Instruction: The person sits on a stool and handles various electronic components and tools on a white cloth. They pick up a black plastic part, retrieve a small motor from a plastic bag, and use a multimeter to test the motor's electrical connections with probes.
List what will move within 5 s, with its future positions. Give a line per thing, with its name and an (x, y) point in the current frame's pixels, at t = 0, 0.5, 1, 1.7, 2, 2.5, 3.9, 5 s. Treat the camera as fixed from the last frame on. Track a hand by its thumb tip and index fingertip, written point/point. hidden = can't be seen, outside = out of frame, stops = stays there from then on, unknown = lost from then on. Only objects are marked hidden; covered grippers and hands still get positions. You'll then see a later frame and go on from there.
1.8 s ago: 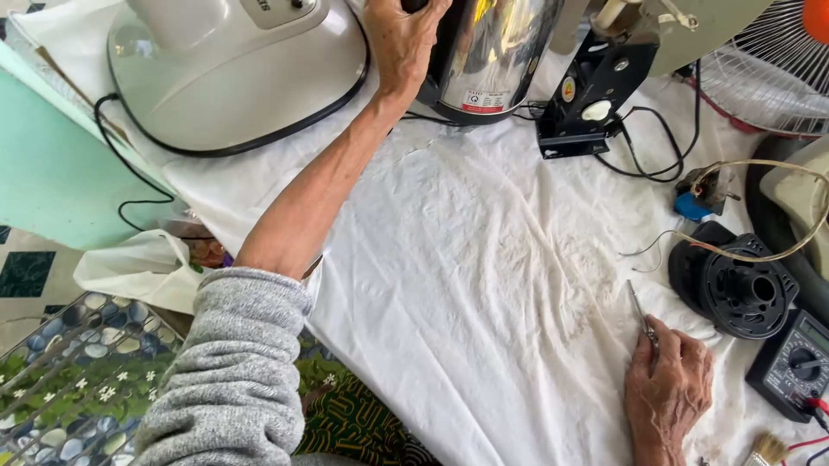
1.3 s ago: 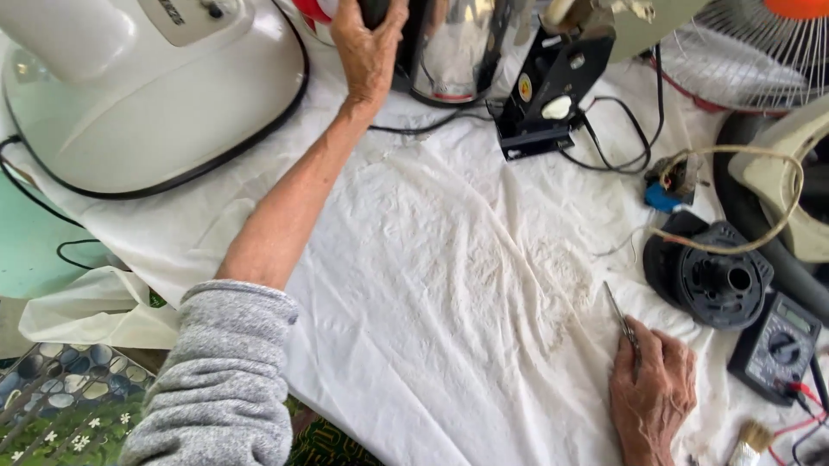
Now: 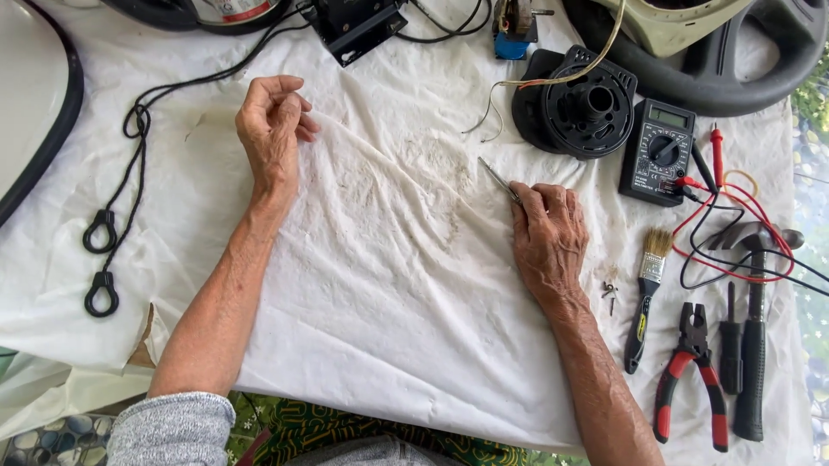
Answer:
clear-handled tester screwdriver: (508, 190) (509, 191) (509, 192) (504, 191) (504, 193) (644, 212) (619, 238) (619, 238)
black plastic motor cover with central tube: (589, 104) (589, 104) (589, 104) (589, 104) (589, 104) (589, 104) (400, 133) (363, 96)
small paintbrush: (645, 295) (645, 295) (645, 295) (645, 295) (645, 295) (645, 295) (645, 295) (635, 221)
left hand: (291, 99)/(300, 87) (284, 106)/(295, 90) (296, 100)/(302, 88) (299, 98)/(306, 90) (302, 100)/(309, 92) (294, 111)/(311, 94) (363, 147)/(380, 118) (283, 98)/(327, 84)
right hand: (516, 197)/(517, 184) (511, 200)/(510, 185) (513, 203)/(512, 188) (517, 202)/(516, 188) (517, 204)/(517, 192) (641, 230)/(650, 211) (418, 217)/(418, 158) (670, 264)/(688, 244)

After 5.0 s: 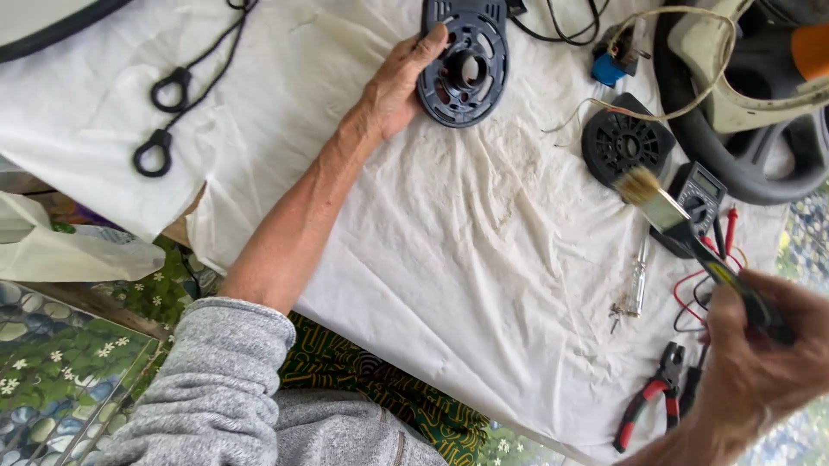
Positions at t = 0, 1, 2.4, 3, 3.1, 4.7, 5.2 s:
black plastic motor cover with central tube: (462, 62) (463, 82) (660, 147) (660, 147) (660, 147) hidden hidden
small paintbrush: (700, 249) (620, 289) (590, 288) (590, 288) (590, 288) hidden hidden
left hand: (442, 29)/(468, 34) (454, 38)/(467, 35) (527, 99)/(533, 91) (532, 103)/(539, 95) (531, 103)/(542, 96) (500, 105)/(512, 100) (490, 109)/(513, 98)
right hand: (732, 287)/(754, 276) (610, 325)/(595, 312) (761, 246)/(773, 233) (758, 252)/(760, 258) (733, 235)/(743, 249) unknown

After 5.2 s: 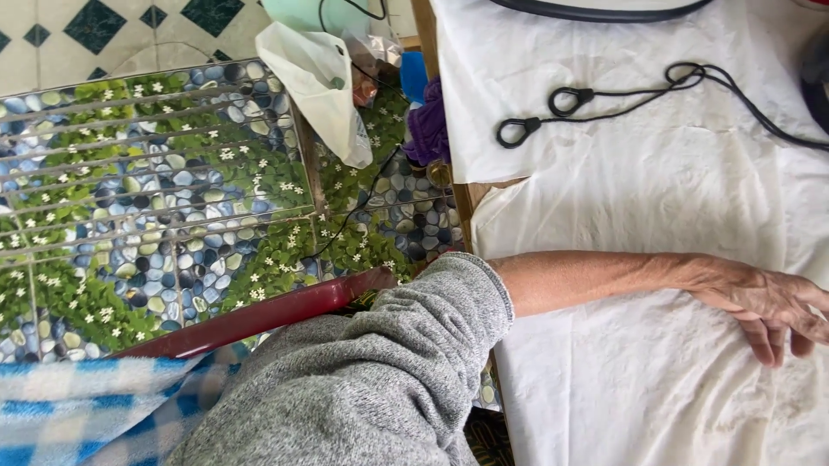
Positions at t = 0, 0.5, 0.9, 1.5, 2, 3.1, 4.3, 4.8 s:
white plastic bag with green logo: (317, 91) (317, 91) (317, 91) (308, 84) (316, 106) (351, 200) (366, 225) (371, 239)
left hand: outside (665, 231)/(718, 193) (348, 65)/(338, 50) (360, 120)/(352, 82) (321, 112)/(334, 118) (330, 221)/(358, 210) (367, 268)/(390, 270) (337, 206)/(368, 197)

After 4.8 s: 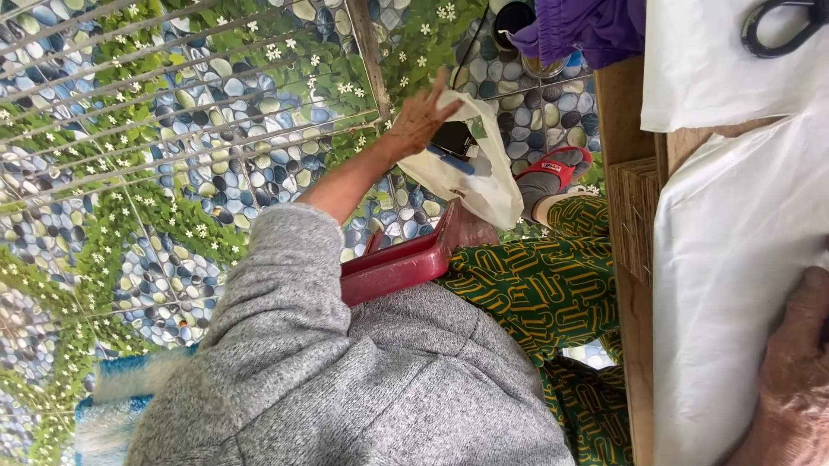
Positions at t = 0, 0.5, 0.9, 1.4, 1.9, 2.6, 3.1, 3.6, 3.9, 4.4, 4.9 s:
white plastic bag with green logo: (466, 158) (473, 152) (471, 145) (474, 155) (467, 232) outside outside outside outside (579, 407) (562, 370)
left hand: (422, 116)/(462, 101) (438, 103)/(468, 102) (431, 108)/(442, 94) (435, 102)/(438, 102) (412, 99)/(420, 79) outside (547, 458)/outside outside outside outside outside

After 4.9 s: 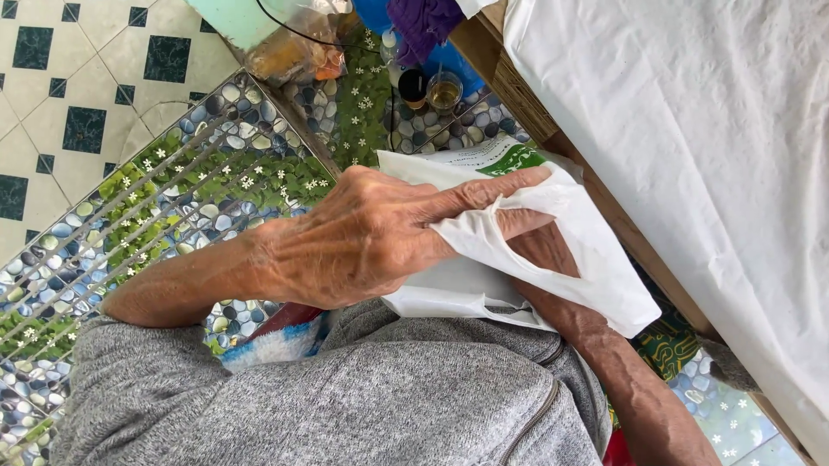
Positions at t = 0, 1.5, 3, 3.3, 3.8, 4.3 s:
white plastic bag with green logo: (518, 239) (530, 221) (376, 147) (332, 135) (321, 56) (365, 75)
left hand: (454, 212)/(539, 219) (502, 243)/(569, 263) (320, 127)/(347, 134) (275, 115)/(295, 102) (275, 66)/(277, 41) (383, 103)/(374, 87)
right hand: (499, 236)/(488, 232) (530, 239)/(523, 226) (576, 280)/(556, 247) (572, 277)/(557, 247) (563, 278)/(553, 245) (567, 274)/(552, 238)

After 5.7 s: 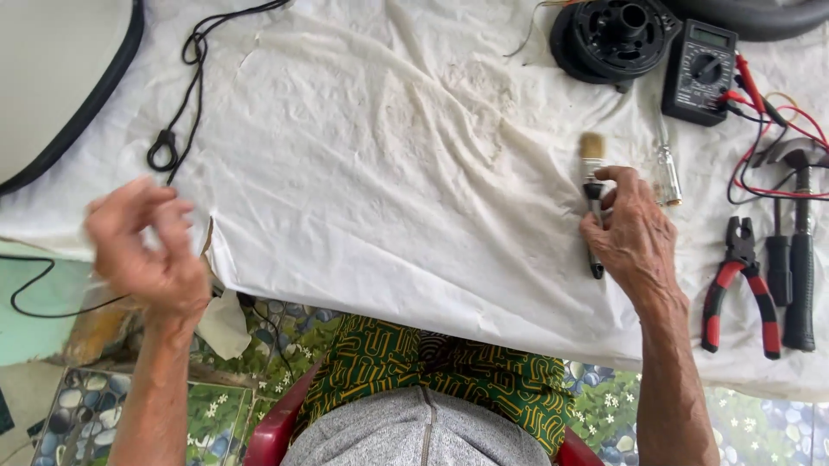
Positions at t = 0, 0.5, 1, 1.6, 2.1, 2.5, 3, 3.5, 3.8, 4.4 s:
small paintbrush: (593, 201) (486, 148) (500, 145) (501, 144) (497, 141) (498, 144) (499, 100) (504, 98) (506, 99) (501, 108)
left hand: (161, 204)/(155, 186) (442, 34)/(447, 19) (435, 41)/(440, 30) (440, 48)/(445, 35) (428, 46)/(435, 31) (417, 38)/(425, 24) (419, 34)/(425, 20) (426, 34)/(431, 20) (425, 37)/(432, 23) (418, 37)/(427, 21)
right hand: (589, 221)/(595, 178) (508, 169)/(496, 133) (524, 157)/(514, 134) (526, 157)/(517, 133) (517, 151)/(512, 126) (513, 159)/(503, 134) (511, 117)/(505, 95) (515, 109)/(516, 94) (520, 108)/(519, 94) (704, 46)/(720, 36)

